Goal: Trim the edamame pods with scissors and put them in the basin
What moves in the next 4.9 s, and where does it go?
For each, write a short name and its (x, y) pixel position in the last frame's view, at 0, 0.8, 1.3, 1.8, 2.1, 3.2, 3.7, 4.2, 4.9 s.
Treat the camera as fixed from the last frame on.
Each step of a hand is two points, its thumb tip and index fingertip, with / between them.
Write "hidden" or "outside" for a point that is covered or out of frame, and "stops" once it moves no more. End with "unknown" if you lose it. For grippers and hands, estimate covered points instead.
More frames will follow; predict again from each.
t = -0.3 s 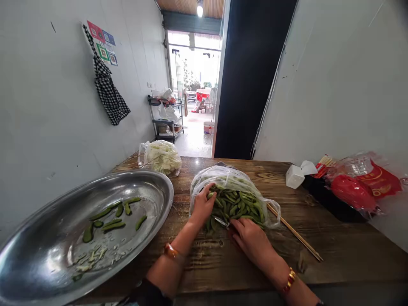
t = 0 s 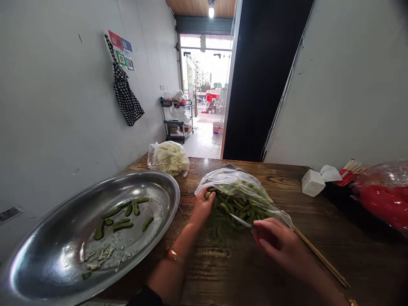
red-handled scissors: (251, 227) (241, 177) (234, 200) (264, 191) (268, 193) (250, 204) (252, 206) (246, 210) (242, 214)
handful of green edamame pods: hidden hidden hidden (212, 200) (226, 210) (229, 205) (232, 217) (223, 207) (225, 210)
left hand: (215, 192)/(215, 187) (211, 195)/(213, 188) (215, 199)/(219, 194) (218, 198)/(220, 191) (232, 208)/(234, 203) (233, 205)/(229, 206) (237, 208)/(238, 214) (235, 207)/(232, 208) (237, 211)/(238, 212)
right hand: (260, 239)/(251, 226) (244, 183)/(242, 175) (238, 206)/(235, 194) (263, 194)/(260, 185) (269, 192)/(262, 188) (242, 211)/(242, 200) (244, 213)/(245, 206) (240, 217)/(240, 204) (236, 223)/(234, 209)

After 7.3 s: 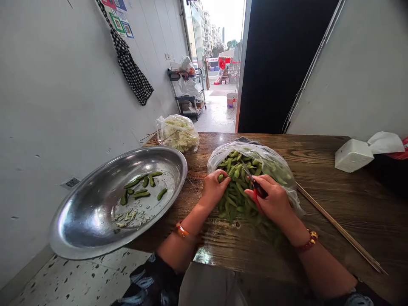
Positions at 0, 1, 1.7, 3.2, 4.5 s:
handful of green edamame pods: (222, 178) (228, 181) (231, 186) (223, 178) (222, 174)
left hand: (229, 179)/(229, 179) (242, 184)/(238, 186) (245, 187)/(245, 188) (234, 177)/(230, 177) (232, 175)/(232, 170)
right hand: (248, 190)/(248, 178) (243, 198)/(244, 183) (243, 198)/(243, 184) (245, 194)/(246, 179) (250, 188)/(251, 176)

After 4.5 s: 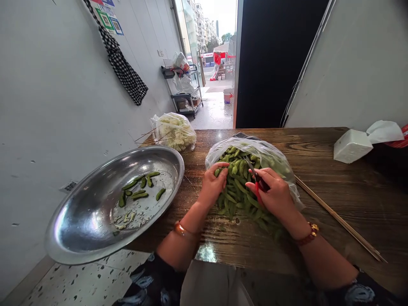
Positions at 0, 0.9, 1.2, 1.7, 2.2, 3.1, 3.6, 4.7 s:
red-handled scissors: (256, 178) (251, 183) (247, 186) (249, 188) (250, 184) (253, 183) (248, 184) (255, 178)
handful of green edamame pods: (219, 172) (219, 177) (222, 179) (226, 182) (217, 175) (227, 179) (223, 179) (220, 176)
left hand: (229, 172)/(230, 167) (229, 172)/(228, 169) (239, 180)/(236, 179) (243, 185)/(243, 182) (226, 171)/(221, 170) (236, 176)/(231, 176) (227, 172)/(225, 171) (234, 174)/(230, 176)
right hand: (248, 184)/(249, 172) (243, 189)/(244, 177) (241, 195)/(241, 180) (241, 195)/(241, 182) (242, 191)/(244, 176) (243, 191)/(247, 177) (241, 194)/(241, 180) (246, 185)/(249, 172)

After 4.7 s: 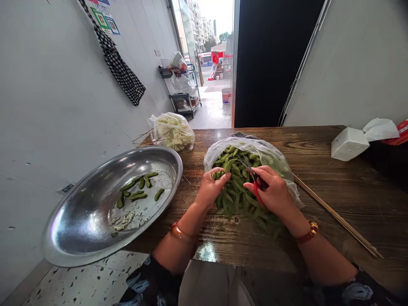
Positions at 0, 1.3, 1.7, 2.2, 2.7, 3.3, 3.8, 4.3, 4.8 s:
red-handled scissors: (253, 177) (248, 183) (251, 181) (248, 183) (248, 182) (264, 173) (265, 171) (262, 173) (260, 176)
handful of green edamame pods: (218, 175) (224, 181) (216, 177) (219, 179) (220, 178) (158, 159) (146, 186) stops
left hand: (232, 174)/(228, 175) (240, 183)/(238, 183) (228, 172)/(222, 174) (229, 174)/(225, 176) (228, 173)/(224, 174) (173, 162)/(168, 158) (212, 177)/(212, 174) (231, 175)/(231, 168) (229, 183)/(232, 180)
right hand: (245, 184)/(248, 171) (241, 193)/(240, 179) (242, 190)/(242, 175) (239, 193)/(241, 177) (242, 190)/(243, 178) (254, 177)/(256, 168) (256, 175)/(257, 167) (252, 177)/(254, 167) (250, 178)/(251, 169)

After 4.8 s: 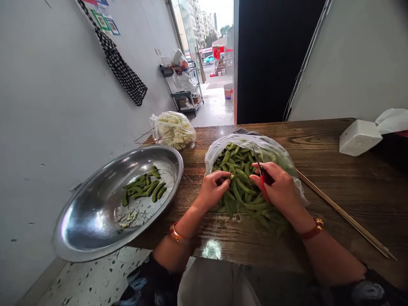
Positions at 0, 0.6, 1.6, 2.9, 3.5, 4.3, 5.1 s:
red-handled scissors: (261, 174) (254, 179) (244, 188) (248, 181) (244, 187) (252, 176) (250, 182)
handful of green edamame pods: (227, 178) (224, 179) (228, 183) (225, 179) (228, 185) (223, 186) (221, 176)
left hand: (229, 182)/(233, 178) (229, 179)/(229, 175) (239, 187)/(239, 184) (230, 179)/(230, 178) (236, 185)/(233, 184) (233, 192)/(235, 189) (230, 179)/(234, 174)
right hand: (250, 176)/(252, 167) (244, 184)/(245, 173) (237, 200)/(237, 183) (241, 192)/(240, 177) (238, 196)/(236, 182) (246, 185)/(245, 172) (243, 188)/(242, 175)

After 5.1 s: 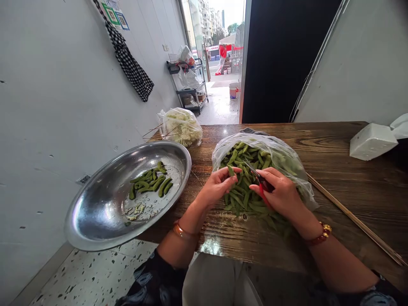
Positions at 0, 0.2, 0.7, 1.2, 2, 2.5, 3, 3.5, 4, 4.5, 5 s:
red-handled scissors: (259, 180) (257, 180) (253, 185) (253, 183) (255, 182) (254, 181) (260, 176) (261, 177) (258, 181) (253, 186) (253, 185)
handful of green edamame pods: (231, 173) (232, 172) (238, 181) (238, 180) (233, 178) (230, 178) (229, 181) (230, 181) (234, 175) (232, 179) (233, 182)
left hand: (240, 176)/(243, 172) (239, 175)/(243, 174) (250, 187)/(247, 189) (246, 183)/(247, 183) (241, 176)/(235, 177) (237, 173)/(234, 175) (241, 180)/(238, 180) (238, 184)/(239, 185) (240, 177)/(241, 175) (246, 184)/(244, 183) (247, 185)/(247, 186)
right hand: (252, 186)/(252, 173) (249, 190)/(250, 176) (245, 195)/(246, 178) (248, 193)/(247, 179) (247, 193)/(248, 176) (249, 192)/(247, 178) (253, 186)/(253, 172) (253, 185)/(253, 172) (251, 188)/(251, 174) (246, 195)/(246, 180) (247, 195)/(247, 181)

